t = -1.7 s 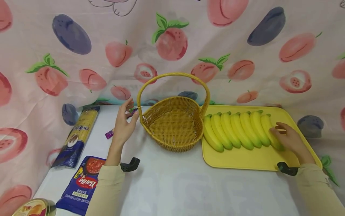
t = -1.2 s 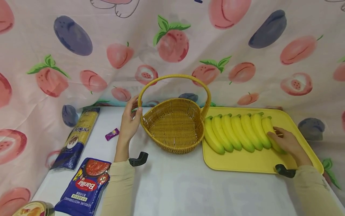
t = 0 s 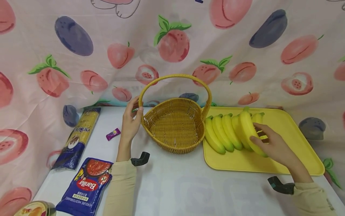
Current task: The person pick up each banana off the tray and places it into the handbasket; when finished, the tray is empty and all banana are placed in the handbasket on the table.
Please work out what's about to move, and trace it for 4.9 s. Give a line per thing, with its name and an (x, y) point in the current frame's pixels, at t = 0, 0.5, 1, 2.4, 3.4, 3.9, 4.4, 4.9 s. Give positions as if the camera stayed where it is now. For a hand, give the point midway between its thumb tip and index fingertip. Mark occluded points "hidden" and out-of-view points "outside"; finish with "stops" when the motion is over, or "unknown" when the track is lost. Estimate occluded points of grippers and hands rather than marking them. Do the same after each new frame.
yellow banana: (250, 133) (227, 130) (204, 128) (169, 128) (160, 132) stops
right hand: (251, 131) (231, 133) (207, 127) (167, 125) (160, 130) (166, 120) (183, 113) (199, 116)

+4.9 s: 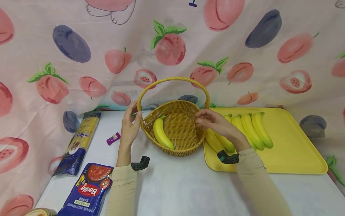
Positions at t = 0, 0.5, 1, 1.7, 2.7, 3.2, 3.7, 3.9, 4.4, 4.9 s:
yellow banana: (260, 129) (260, 129) (260, 129) (258, 127) (256, 128) (243, 130) (228, 136) (220, 138) (206, 137) (192, 126)
right hand: (198, 118) (220, 121) (248, 121) (261, 123) (259, 123) (248, 126) (233, 135) (225, 139) (211, 138) (195, 125)

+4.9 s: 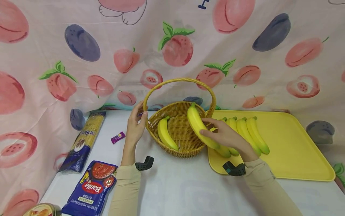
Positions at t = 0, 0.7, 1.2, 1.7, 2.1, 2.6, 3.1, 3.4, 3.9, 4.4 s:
yellow banana: (198, 127) (183, 124) (180, 127) (176, 132) stops
right hand: (200, 126) (184, 120) (181, 125) (176, 128) (173, 130) (176, 124) (185, 124) (190, 124) (207, 124) (230, 120)

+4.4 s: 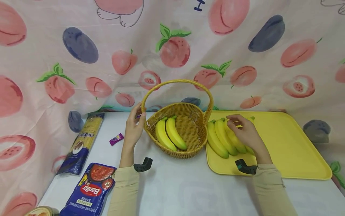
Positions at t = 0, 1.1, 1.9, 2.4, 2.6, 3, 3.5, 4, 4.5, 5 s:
yellow banana: (251, 121) (251, 121) (255, 130) (252, 129) (246, 128) (238, 127) (221, 128) (211, 133) (199, 131) (192, 122)
right hand: (227, 121) (252, 127) (255, 130) (251, 126) (249, 126) (240, 126) (228, 132) (219, 137) (204, 133) (194, 123)

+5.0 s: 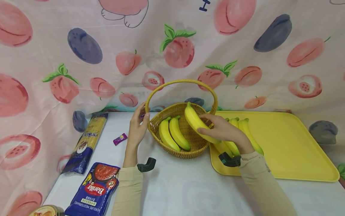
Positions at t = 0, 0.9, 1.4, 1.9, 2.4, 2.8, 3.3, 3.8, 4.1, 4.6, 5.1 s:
yellow banana: (197, 124) (190, 122) (188, 124) (186, 129) stops
right hand: (198, 124) (189, 116) (187, 114) (185, 118) (184, 121) (184, 120) (189, 124) (198, 127) (206, 127) (226, 127) (241, 127)

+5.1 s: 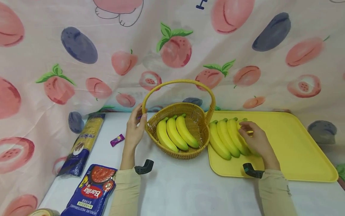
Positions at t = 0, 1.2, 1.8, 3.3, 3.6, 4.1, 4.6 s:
yellow banana: (244, 130) (246, 135) (243, 133) (208, 135) (201, 134) (192, 129) (181, 128)
right hand: (240, 127) (248, 130) (243, 130) (211, 137) (202, 134) (191, 125) (179, 123)

